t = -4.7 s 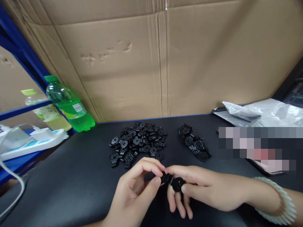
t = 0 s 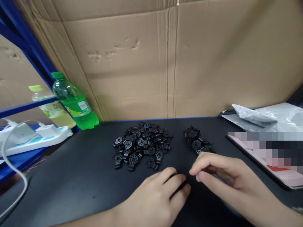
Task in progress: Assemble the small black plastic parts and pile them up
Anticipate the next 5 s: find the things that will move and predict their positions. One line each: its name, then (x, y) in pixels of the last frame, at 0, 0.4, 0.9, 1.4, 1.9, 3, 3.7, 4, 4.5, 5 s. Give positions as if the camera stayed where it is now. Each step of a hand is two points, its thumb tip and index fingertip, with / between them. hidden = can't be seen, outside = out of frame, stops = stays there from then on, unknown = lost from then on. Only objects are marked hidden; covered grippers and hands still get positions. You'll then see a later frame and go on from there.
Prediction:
black plastic hinged disc part: hidden hidden (184, 201) (185, 200) (189, 203) (185, 194) (208, 140) (202, 139) hidden hidden
left hand: (183, 197)/(192, 186) (176, 204)/(188, 207) (187, 211)/(199, 194) (186, 207)/(197, 196) (188, 211)/(200, 200) (171, 192)/(183, 195) (169, 201)/(191, 213) (170, 194)/(188, 204) (154, 169)/(149, 161) (152, 178)/(153, 167)
right hand: (195, 171)/(190, 179) (182, 189)/(178, 190) (182, 201)/(176, 209) (182, 195)/(179, 209) (187, 196)/(185, 219) (195, 217)/(173, 207) (211, 135)/(207, 136) (207, 142)/(198, 133) (198, 170)/(188, 171) (188, 175)/(182, 180)

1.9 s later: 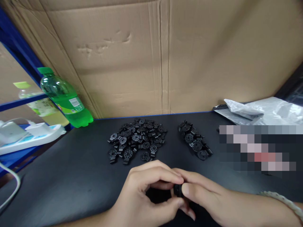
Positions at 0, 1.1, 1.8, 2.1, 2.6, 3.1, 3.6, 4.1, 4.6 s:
black plastic hinged disc part: (178, 190) (175, 183) (199, 133) (194, 132) hidden hidden hidden hidden hidden
black plastic hinged disc part: (146, 157) (146, 157) (146, 157) (146, 157) hidden hidden hidden (171, 182) (169, 176)
left hand: (178, 197)/(187, 186) (162, 181)/(173, 183) (160, 189)/(179, 198) (162, 183)/(177, 191) (148, 163)/(144, 155) (147, 171)/(147, 161) (146, 182)/(160, 178) (166, 184)/(174, 183) (174, 187)/(174, 172)
right hand: (176, 184)/(174, 204) (184, 202)/(164, 194) (202, 129)/(198, 130) (198, 135)/(190, 127) (187, 160)/(179, 162) (179, 166)/(173, 170) (177, 169)/(170, 171) (169, 187)/(166, 192) (169, 175)/(173, 189)

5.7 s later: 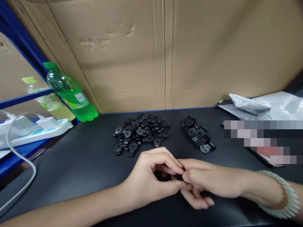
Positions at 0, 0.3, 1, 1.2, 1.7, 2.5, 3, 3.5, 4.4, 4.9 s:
black plastic hinged disc part: (180, 176) (179, 174) (177, 167) (177, 169) (185, 166) (195, 166) (201, 166) (203, 151) stops
black plastic hinged disc part: hidden hidden hidden hidden hidden hidden hidden hidden (131, 147) (169, 162)
left hand: (185, 186)/(184, 179) (183, 184)/(183, 173) (169, 158)/(169, 157) (167, 157)/(166, 157) (168, 179)/(186, 190) (168, 177)/(190, 178) (169, 181)/(185, 176) (159, 178)/(170, 172) (134, 153)/(136, 146) (172, 169)/(176, 158)
right hand: (186, 184)/(172, 182) (185, 184)/(172, 182) (185, 185)/(176, 179) (185, 180)/(176, 186) (184, 167)/(173, 167) (189, 181)/(175, 174) (207, 167)/(203, 166) (209, 153)/(203, 151) (173, 187)/(161, 191) (173, 152)/(164, 157)

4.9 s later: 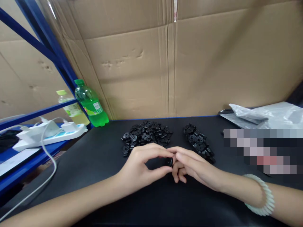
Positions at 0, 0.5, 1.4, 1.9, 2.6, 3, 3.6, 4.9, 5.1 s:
black plastic hinged disc part: (169, 162) (173, 165) (177, 164) (189, 143) (198, 127) hidden hidden hidden hidden
black plastic hinged disc part: (160, 147) (160, 147) (160, 147) (160, 147) (160, 147) hidden hidden (174, 166) (172, 163)
left hand: (172, 168)/(175, 158) (172, 167)/(183, 160) (170, 168)/(172, 162) unknown
right hand: (173, 153)/(166, 158) (172, 162)/(170, 169) (181, 169)/(173, 169) (187, 143)/(174, 140) (197, 124)/(196, 127) (189, 140)/(184, 143) (179, 162)/(176, 168) (172, 158)/(162, 165) (172, 158)/(165, 167)

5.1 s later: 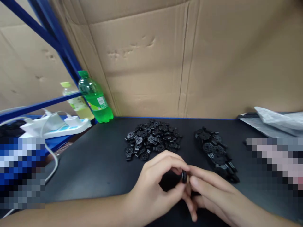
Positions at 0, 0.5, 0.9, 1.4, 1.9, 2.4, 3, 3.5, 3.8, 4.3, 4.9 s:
black plastic hinged disc part: (184, 177) (190, 177) (194, 191) (197, 195) (202, 188) (209, 191) hidden hidden hidden hidden hidden
black plastic hinged disc part: hidden hidden hidden hidden hidden hidden hidden hidden hidden (171, 165) (188, 184)
left hand: (182, 180)/(191, 172) (190, 182)/(200, 174) (197, 198)/(201, 190) (196, 203)/(194, 193) (185, 185)/(192, 193) (202, 216)/outside (185, 210)/outside (170, 164)/(177, 157) (162, 151)/(162, 150) (173, 164)/(167, 170) (204, 207)/(182, 193)
right hand: (189, 177)/(176, 183) (190, 178)/(180, 181) (190, 190)/(179, 193) (193, 189)/(182, 196) (210, 214)/(187, 192) (212, 192)/(199, 183) (217, 129)/(214, 125) (208, 157)/(201, 158) (195, 187)/(187, 193) (187, 177)/(180, 173) (189, 183)/(184, 193)

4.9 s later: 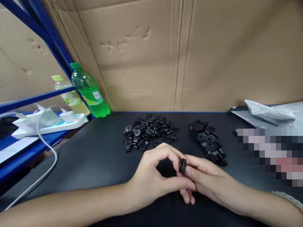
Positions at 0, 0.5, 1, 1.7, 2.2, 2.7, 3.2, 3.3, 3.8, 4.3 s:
black plastic hinged disc part: (182, 166) (184, 167) (187, 179) (187, 170) (192, 167) (220, 115) (220, 130) (220, 131) hidden hidden
black plastic hinged disc part: hidden (159, 143) (159, 143) (159, 143) (159, 143) (159, 143) (159, 143) (159, 143) (167, 153) (182, 169)
left hand: (195, 184)/(176, 174) (192, 178)/(194, 164) (197, 190)/(202, 173) (183, 161)/(186, 155) (184, 163)/(189, 163) (181, 178)/(206, 183) (182, 181)/(205, 184) (183, 183)/(205, 187) (159, 151)/(163, 148) (178, 169)/(189, 167)
right hand: (183, 166)/(178, 175) (185, 160)/(177, 172) (185, 172)/(191, 189) (191, 179)/(184, 176) (195, 179)/(190, 180) (222, 116)/(217, 116) (217, 124)/(218, 129) (218, 121)/(217, 126) (190, 172)/(183, 167) (183, 161)/(176, 162)

